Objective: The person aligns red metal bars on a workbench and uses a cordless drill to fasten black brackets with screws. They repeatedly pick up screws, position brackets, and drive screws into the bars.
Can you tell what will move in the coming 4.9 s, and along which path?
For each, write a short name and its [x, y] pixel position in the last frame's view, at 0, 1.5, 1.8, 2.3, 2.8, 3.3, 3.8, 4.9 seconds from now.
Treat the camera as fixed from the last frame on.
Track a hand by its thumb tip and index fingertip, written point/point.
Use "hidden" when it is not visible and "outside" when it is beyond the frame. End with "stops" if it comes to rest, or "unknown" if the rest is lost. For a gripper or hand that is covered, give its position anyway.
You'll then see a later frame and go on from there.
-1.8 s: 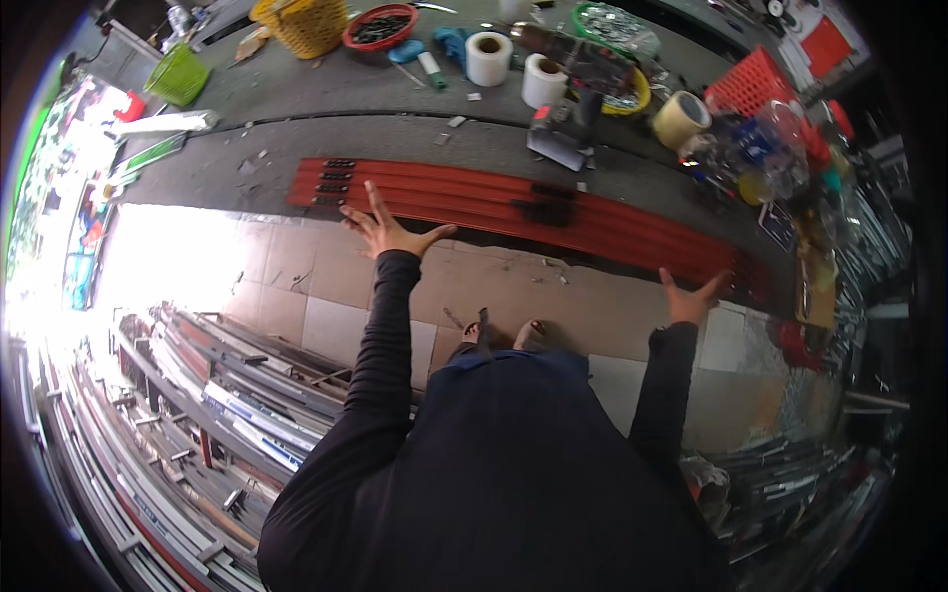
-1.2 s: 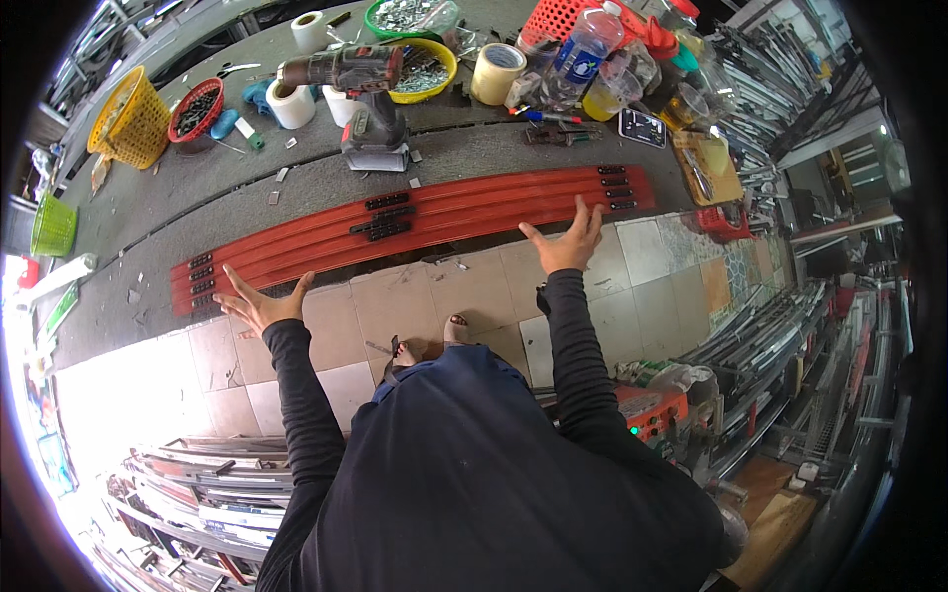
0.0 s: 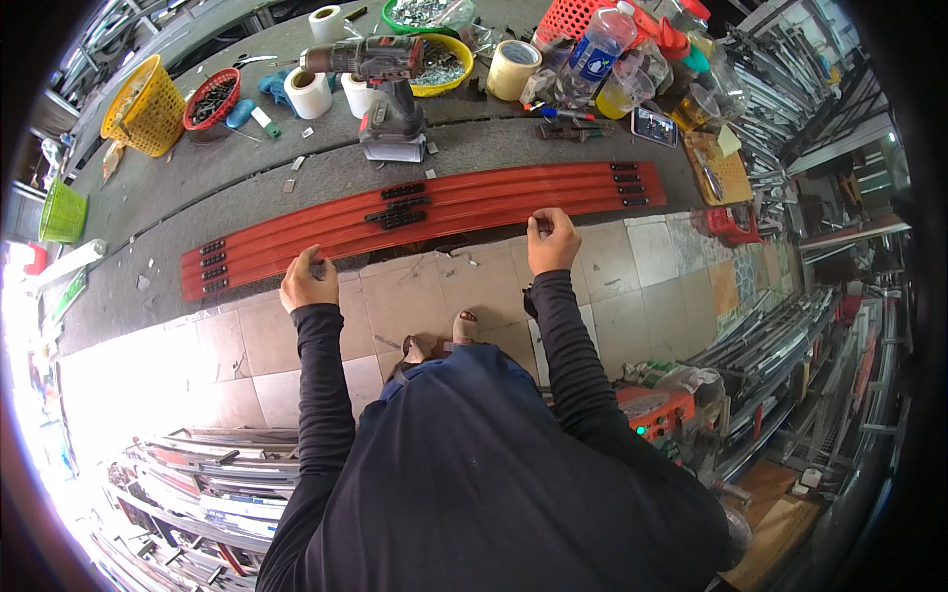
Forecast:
black bracket: [404, 221] [404, 221] [404, 221] [404, 221] [404, 221] [404, 217] [408, 219] [444, 228]
left hand: [324, 259]/[316, 245] [423, 234]/[357, 202] [416, 231]/[352, 200] [412, 264]/[356, 213] [470, 286]/[448, 222] [466, 292]/[450, 240] [472, 294]/[456, 230] [385, 271]/[381, 245]
right hand: [532, 220]/[537, 217] [409, 229]/[494, 179] [412, 229]/[496, 182] [456, 220]/[505, 173] [500, 299]/[507, 281] [414, 213]/[415, 205] [421, 217]/[425, 206] [459, 232]/[460, 219]

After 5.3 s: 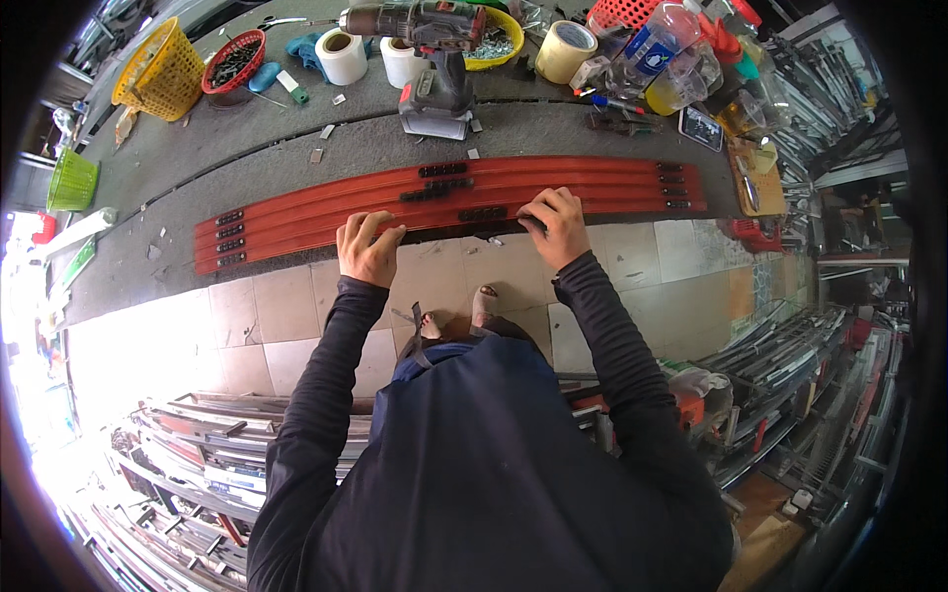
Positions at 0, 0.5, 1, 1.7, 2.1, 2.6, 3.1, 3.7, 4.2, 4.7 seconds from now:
left hand: [396, 233]/[399, 229] [395, 237]/[399, 232] [391, 231]/[397, 224] [417, 231]/[378, 162] [408, 228]/[375, 164] [408, 226]/[376, 163] [455, 292]/[447, 259] [433, 331]/[418, 317] [422, 232]/[418, 216] [403, 201]/[405, 184]
right hand: [524, 222]/[523, 215] [523, 222]/[523, 215] [521, 216]/[522, 209] [526, 202]/[554, 152] [525, 196]/[546, 148] [526, 190]/[545, 145] [511, 209]/[513, 199] [490, 211]/[490, 201] [467, 180]/[469, 167] [480, 183]/[484, 168]

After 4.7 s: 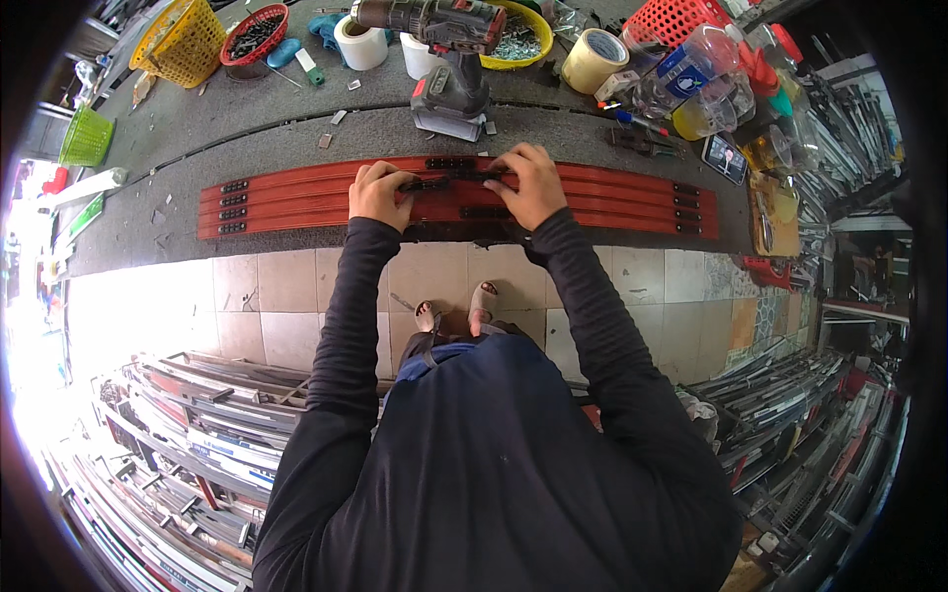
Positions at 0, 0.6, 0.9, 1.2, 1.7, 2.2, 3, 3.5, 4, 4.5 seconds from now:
black bracket: [474, 175] [480, 196] stops
black bracket: [425, 185] [351, 286] [383, 306] [391, 307] [394, 314] [395, 315] [402, 315] [409, 313] [483, 258] [467, 197]
left hand: [408, 196]/[412, 179] [355, 298]/[345, 289] [386, 318]/[375, 309] [394, 319]/[382, 310] [397, 326]/[387, 318] [397, 327]/[388, 319] [405, 327]/[395, 317] [410, 326]/[402, 316] [465, 269]/[463, 254] [435, 204]/[438, 188]
right hand: [489, 187]/[494, 172] [497, 204]/[500, 191] [496, 203]/[501, 191] [496, 201]/[499, 188] [493, 212]/[498, 196] [498, 220]/[498, 206] [496, 221]/[497, 206] [527, 186]/[534, 182] [498, 255]/[497, 250] [507, 196]/[499, 193]

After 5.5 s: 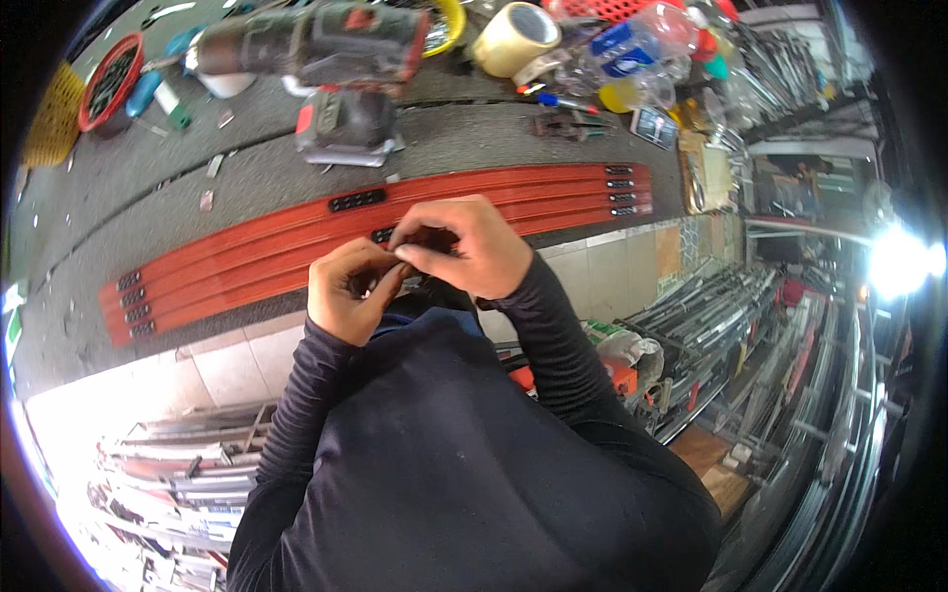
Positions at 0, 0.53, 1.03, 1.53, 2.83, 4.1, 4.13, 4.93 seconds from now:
black bracket: [357, 200] [357, 200] [357, 200] [357, 200] [357, 200] [390, 192] stops
black bracket: [400, 258] [399, 262] [400, 207] stops
left hand: [403, 271]/[399, 262] [395, 258]/[385, 265] [337, 232]/[326, 224] [297, 239]/[292, 230] stops
right hand: [406, 254]/[404, 244] [411, 266]/[408, 240] [407, 217]/[404, 197] [408, 214]/[410, 204] [405, 213]/[406, 202] [405, 193]/[403, 179] stops

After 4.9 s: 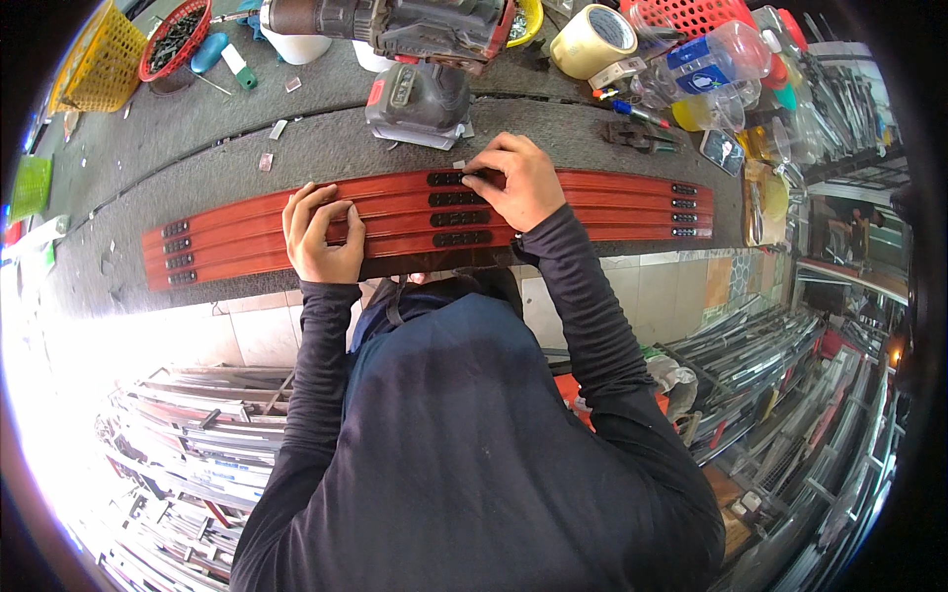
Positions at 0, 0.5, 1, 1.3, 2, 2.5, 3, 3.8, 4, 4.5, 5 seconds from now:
cordless drill: [415, 56] [415, 56] [387, 19] [795, 223] [574, 371] [544, 315] [554, 302] [586, 317] [605, 326] [654, 352] [645, 345]
bunch of small silver screws: hidden hidden hidden hidden hidden [435, 10] [468, 111] [465, 107] [502, 120] stops
small silver screw: hidden hidden hidden hidden hidden hidden hidden hidden hidden [576, 254] [552, 270]
left hand: [347, 210]/[346, 202] [338, 209]/[335, 199] [334, 152]/[338, 135] [354, 123]/[357, 109] [449, 38]/[448, 24] outside [476, 114]/[476, 107] [478, 107]/[469, 101] [492, 119]/[484, 117] [554, 248]/[563, 243] [541, 262]/[546, 257]
right hand: [468, 180]/[470, 166] [537, 164]/[540, 156] [345, 73]/[366, 28] [803, 248]/[782, 210] [569, 358]/[571, 368] [524, 316]/[532, 321] [533, 306]/[541, 311] [561, 324]/[572, 323] [580, 339]/[590, 330] [613, 359]/[619, 334] [615, 359]/[617, 337]

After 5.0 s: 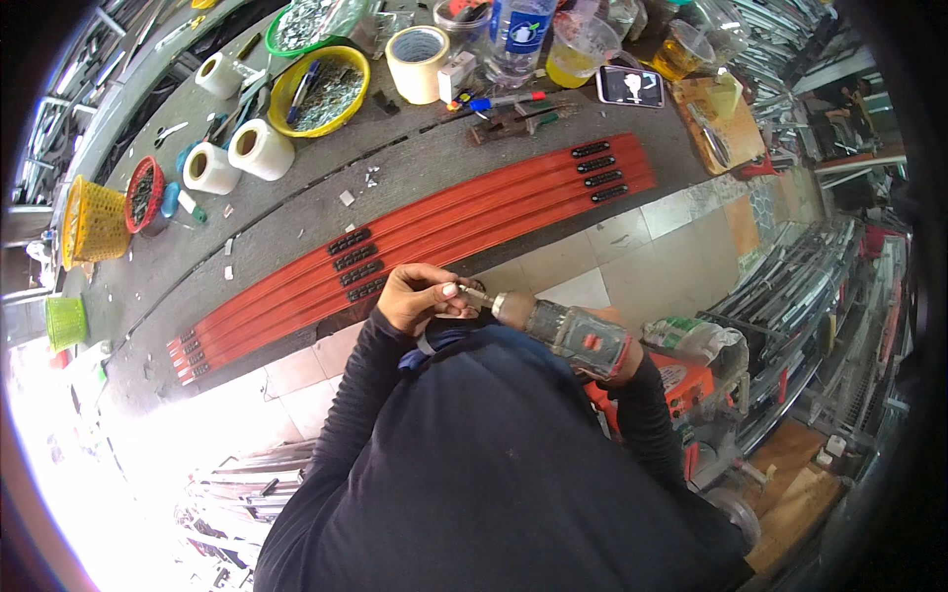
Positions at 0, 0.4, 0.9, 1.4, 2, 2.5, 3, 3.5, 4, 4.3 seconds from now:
cordless drill: [570, 334] [554, 340] [541, 314] [502, 259] [442, 243] [440, 241] [429, 235] [404, 230] [400, 235] [445, 221]
black bracket: [348, 241] [348, 241] [348, 241] [350, 242] [364, 243] stops
small silver screw: [461, 289] [452, 297] [403, 248] [398, 225] [390, 235] [393, 233] [390, 234] [381, 235] stops
left hand: [445, 286]/[451, 279] [444, 290]/[449, 285] [377, 243]/[397, 230] [350, 243]/[343, 226] [366, 249]/[361, 238] stops
right hand: [559, 357]/[555, 333] [551, 362]/[552, 343] [546, 359]/[542, 328] [495, 305]/[497, 268] [440, 279]/[445, 259] [443, 280]/[444, 261] [438, 273]/[440, 253] [420, 265]/[411, 239] [417, 260]/[408, 231] [467, 274]/[446, 216]

